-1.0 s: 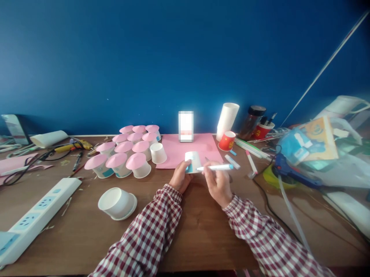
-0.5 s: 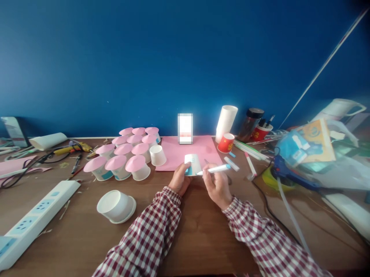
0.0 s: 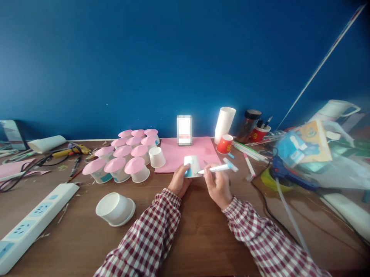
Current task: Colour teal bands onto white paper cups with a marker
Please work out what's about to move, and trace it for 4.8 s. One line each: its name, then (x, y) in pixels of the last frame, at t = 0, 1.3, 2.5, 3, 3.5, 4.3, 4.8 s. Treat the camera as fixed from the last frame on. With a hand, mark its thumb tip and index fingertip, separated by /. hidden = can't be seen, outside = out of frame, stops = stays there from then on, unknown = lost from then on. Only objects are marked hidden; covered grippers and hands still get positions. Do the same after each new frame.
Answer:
white marker with teal end: (216, 168) (216, 167) (218, 166) (219, 166) (224, 166) (212, 163) (207, 160)
left hand: (190, 163)/(195, 162) (188, 163)/(193, 162) (187, 162)/(193, 161) (185, 162)/(193, 160) (183, 161)/(193, 159) (179, 159)/(198, 159) unknown
right hand: (207, 169)/(205, 173) (207, 168)/(206, 171) (210, 166)/(208, 170) (210, 166)/(208, 169) (214, 163)/(210, 166) (201, 159)/(204, 158) (194, 160)/(200, 156)

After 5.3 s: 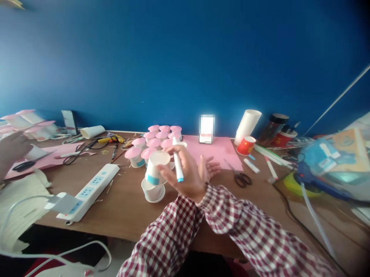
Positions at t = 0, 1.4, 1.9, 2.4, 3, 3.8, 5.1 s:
white marker with teal end: (177, 161) (187, 142) (239, 152) (240, 159) (239, 160) (232, 166) (230, 165)
white paper cup with teal band: (157, 168) (150, 185) stops
white paper cup: (182, 148) (181, 149) (220, 153) (219, 155) (222, 155) (209, 155) (213, 153)
right hand: (160, 166)/(165, 153) (181, 147)/(182, 139) (224, 154)/(233, 145) (228, 157)/(234, 150) (229, 157)/(234, 152) (223, 162)/(225, 157) (221, 163)/(223, 159)

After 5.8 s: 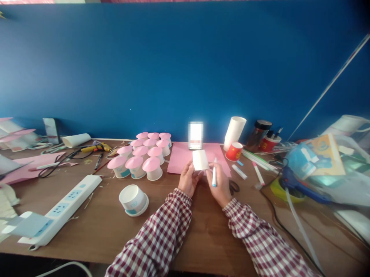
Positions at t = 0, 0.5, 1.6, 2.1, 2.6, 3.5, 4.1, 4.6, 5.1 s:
white marker with teal end: (214, 173) (215, 173) (225, 176) (222, 174) (219, 173) stops
left hand: (195, 164)/(195, 159) (197, 164)/(198, 161) (195, 163)/(200, 164) (192, 162)/(202, 165) (189, 162)/(200, 166) (192, 163)/(201, 166) (192, 164)/(200, 166) (192, 163)/(201, 166) (192, 163)/(200, 169)
right hand: (208, 170)/(209, 166) (207, 171)/(209, 165) (216, 172)/(212, 168) (213, 171)/(211, 170) (212, 172)/(210, 174) (211, 172)/(209, 172) (211, 171)/(210, 171) (211, 172)/(210, 172) (211, 174)/(209, 175)

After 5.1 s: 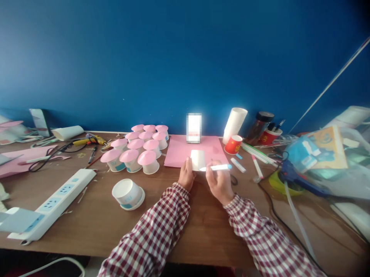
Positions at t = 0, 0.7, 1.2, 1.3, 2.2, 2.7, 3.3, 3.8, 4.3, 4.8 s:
white marker with teal end: (216, 168) (219, 166) (218, 166) (218, 166) (222, 164) (224, 163) (223, 163) (226, 163) (206, 170) (203, 170)
white paper cup: (198, 160) (199, 161) (198, 160) (199, 160) (198, 160) (198, 159) (196, 159) (195, 159) (186, 157) (185, 157)
left hand: (189, 157)/(198, 162) (190, 157)/(200, 160) (190, 157)/(200, 160) (190, 156)/(200, 159) (188, 155)/(200, 157) (188, 156)/(200, 156) (187, 156)/(199, 157) (186, 156)/(198, 156) (181, 156)/(189, 154) (181, 156)/(188, 155)
right hand: (209, 167)/(207, 169) (210, 165)/(209, 165) (210, 164)/(209, 165) (211, 164)/(209, 165) (215, 162)/(213, 164) (216, 161)/(214, 163) (216, 161)/(214, 168) (220, 159)/(216, 155) (203, 169)/(199, 161) (200, 170)/(198, 160)

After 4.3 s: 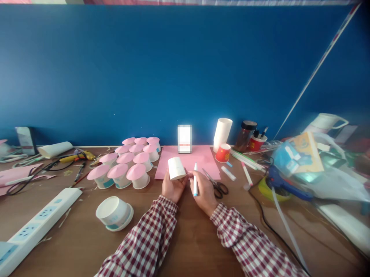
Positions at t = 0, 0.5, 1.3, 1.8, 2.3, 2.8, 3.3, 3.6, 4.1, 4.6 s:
white marker with teal end: (195, 181) (193, 181) (196, 179) (211, 177) (207, 180) (207, 179) (208, 169) (208, 172) stops
white paper cup: (176, 168) (175, 168) (180, 168) (183, 169) (186, 169) (186, 169) (184, 167) stops
left hand: (171, 167)/(179, 166) (171, 168)/(178, 166) (173, 167)/(181, 166) (174, 166)/(185, 165) (177, 166)/(188, 167) (178, 166)/(188, 167) (175, 164)/(187, 163) (172, 163)/(183, 161) (174, 164)/(183, 164) (174, 164)/(183, 164)
right hand: (193, 180)/(189, 172) (190, 181)/(188, 171) (194, 178)/(191, 170) (204, 174)/(199, 168) (199, 176)/(196, 175) (200, 175)/(197, 174) (201, 166)/(200, 163) (201, 169)/(198, 166) stops

